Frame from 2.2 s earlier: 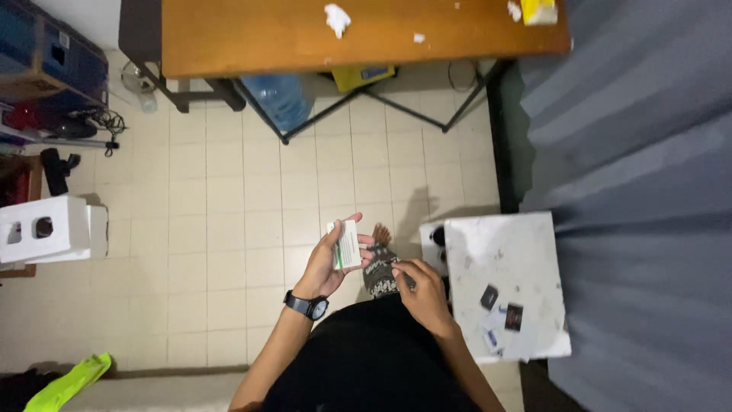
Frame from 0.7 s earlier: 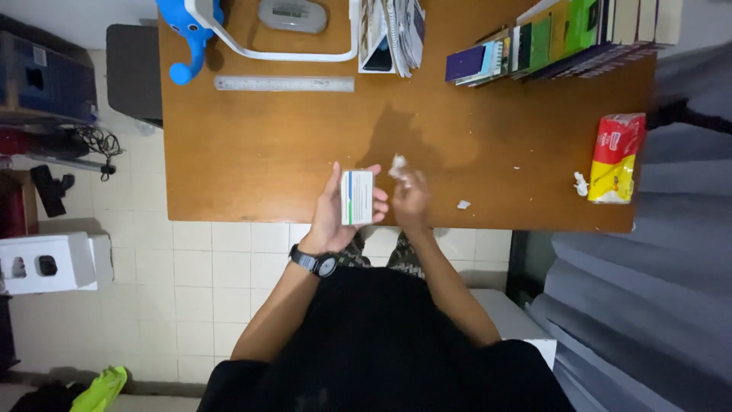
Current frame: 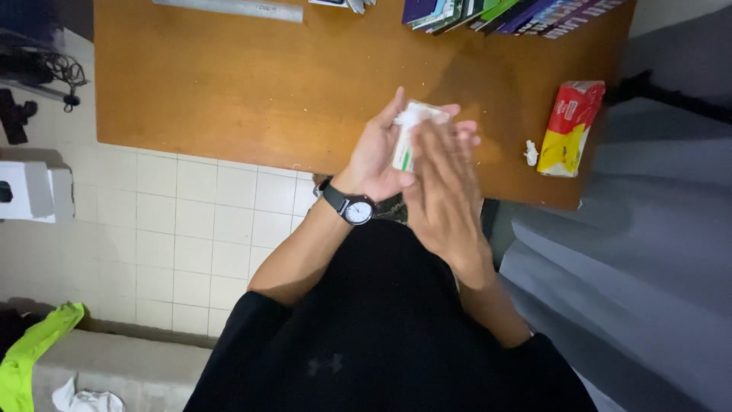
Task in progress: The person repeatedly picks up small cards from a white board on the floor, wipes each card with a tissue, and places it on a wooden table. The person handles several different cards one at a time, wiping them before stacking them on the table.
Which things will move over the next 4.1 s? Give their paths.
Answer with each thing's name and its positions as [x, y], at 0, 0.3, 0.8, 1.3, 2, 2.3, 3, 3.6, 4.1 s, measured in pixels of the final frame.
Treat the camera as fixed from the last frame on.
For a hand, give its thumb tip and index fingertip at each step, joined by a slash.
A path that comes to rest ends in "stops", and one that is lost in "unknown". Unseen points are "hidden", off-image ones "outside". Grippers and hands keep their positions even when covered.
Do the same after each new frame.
white card with green and blue stripe: [416, 137] [425, 130] [399, 119] [393, 89] [399, 85] [388, 91] [358, 83] [358, 56] [364, 69]
crumpled white tissue: [409, 117] [444, 97] [424, 65] [420, 112] [423, 130] [415, 122] [401, 73] [360, 85] [414, 99]
left hand: [403, 90]/[460, 108] [415, 77]/[465, 104] [413, 62]/[438, 88] [395, 54]/[407, 71] [392, 90]/[389, 95] [385, 88]/[383, 85] [345, 66]/[365, 65] [338, 32]/[379, 45] [343, 50]/[363, 50]
right hand: [404, 176]/[413, 132] [417, 158]/[440, 110] [403, 96]/[422, 67] [386, 97]/[390, 95] [396, 88]/[396, 95] [385, 87]/[382, 102] [375, 68]/[387, 45] [341, 94]/[331, 68] [406, 82]/[410, 65]

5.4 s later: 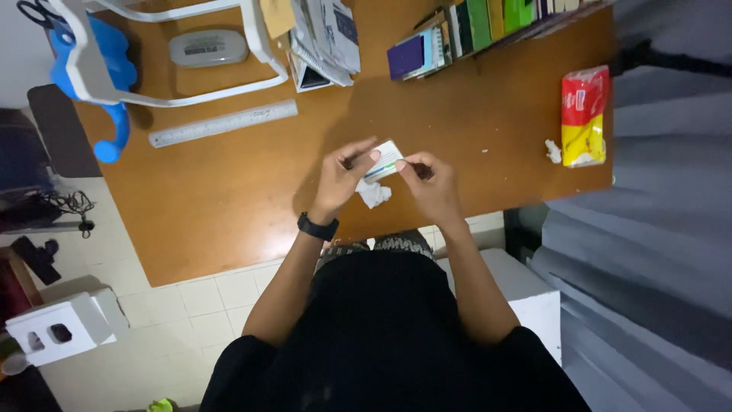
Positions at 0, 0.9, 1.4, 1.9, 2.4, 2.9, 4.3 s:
white card with green and blue stripe: [382, 161] [398, 62] [402, 60] [400, 61] [400, 61] [400, 61] hidden
left hand: [380, 154]/[374, 136] [391, 40]/[401, 48] [395, 41]/[404, 46] [394, 49]/[396, 49] [395, 47]/[397, 45] [407, 178]/[400, 168] [375, 392]/[369, 382]
right hand: [396, 164]/[399, 162] [408, 63]/[410, 56] [420, 74]/[422, 67] [427, 103]/[426, 98] [432, 110]/[429, 103] [451, 208]/[451, 200] outside

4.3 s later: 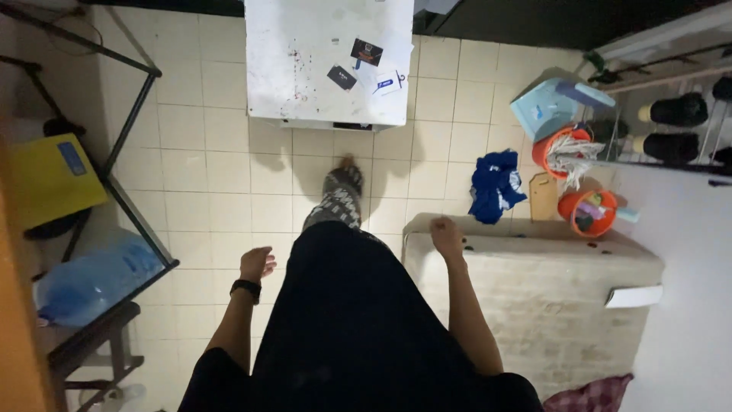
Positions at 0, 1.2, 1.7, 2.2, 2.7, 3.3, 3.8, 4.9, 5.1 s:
round brown Idul Fitri tag: hidden hidden hidden [342, 60] [348, 76] [260, 279] [70, 308] outside outside
left hand: [273, 246]/[271, 247] [457, 221]/[458, 222] [450, 196]/[457, 199] [456, 199]/[460, 201] [417, 194]/[428, 195] [247, 273]/[262, 280] [51, 310]/[57, 313] outside outside
right hand: [435, 223]/[435, 221] [358, 43]/[351, 22] [345, 52]/[336, 38] [345, 56]/[339, 49] [363, 73]/[358, 71] [276, 272]/[274, 279] [68, 263]/[65, 263] outside outside

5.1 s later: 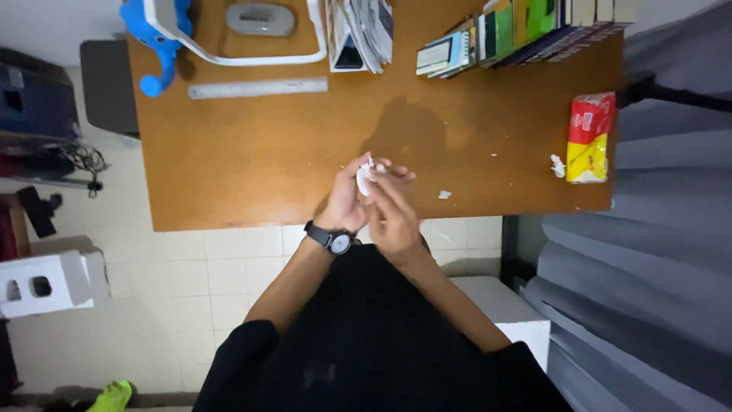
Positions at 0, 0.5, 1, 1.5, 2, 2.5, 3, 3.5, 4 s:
crumpled white tissue: [365, 176] [476, 176] [515, 172] [545, 187] [511, 181] [416, 161] [417, 128] [473, 130] [424, 168]
round brown Idul Fitri tag: [375, 183] [455, 160] [489, 153] [518, 157] [489, 145] [403, 130] [430, 89] [463, 89] [431, 91]
left hand: [372, 153]/[393, 161] [443, 127]/[483, 136] [476, 123]/[529, 131] [511, 120]/[559, 132] [488, 115]/[515, 112] [397, 105]/[412, 98] [422, 60]/[439, 57] [452, 62]/[480, 48] [419, 63]/[443, 52]
right hand: [372, 198]/[365, 180] [450, 201]/[449, 172] [493, 199]/[489, 164] [537, 196]/[527, 184] [525, 185]/[507, 185] [422, 155]/[417, 146] [407, 98]/[413, 100] [471, 112]/[490, 102] [420, 164]/[421, 158]

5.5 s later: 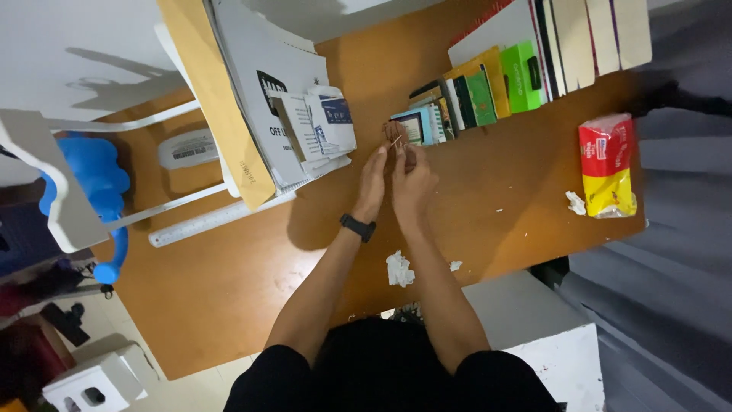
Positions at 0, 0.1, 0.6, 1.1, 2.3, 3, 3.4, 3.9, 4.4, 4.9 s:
dark gray card with white lettering: hidden hidden [526, 409] [526, 409] [526, 409] [526, 409] [526, 408] outside outside outside
left hand: [383, 144]/[386, 139] [383, 144]/[386, 140] [394, 232]/[391, 221] outside outside outside outside outside outside outside
right hand: [403, 151]/[406, 148] [408, 158]/[411, 153] [444, 307]/[443, 301] outside outside outside outside outside outside outside/[499, 407]

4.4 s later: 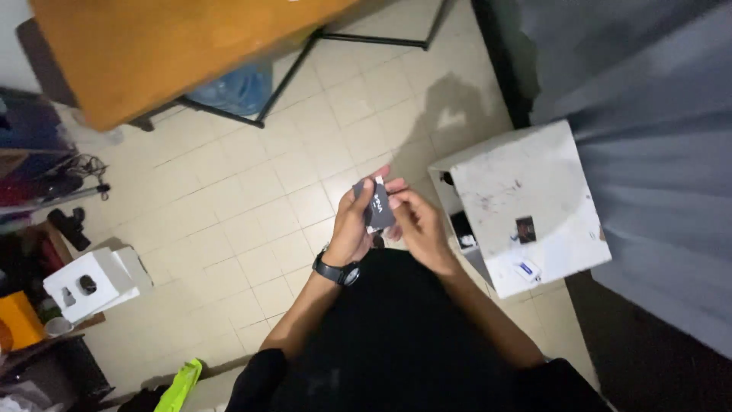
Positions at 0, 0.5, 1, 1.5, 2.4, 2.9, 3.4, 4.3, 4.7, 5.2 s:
dark gray card with white lettering: [375, 204] [294, 85] outside outside outside outside outside outside outside outside
left hand: [369, 180]/[385, 168] [275, 52]/[297, 43] outside outside outside outside outside outside outside outside
right hand: [392, 202]/[388, 199] [361, 32]/[364, 30] outside outside outside outside outside outside outside outside

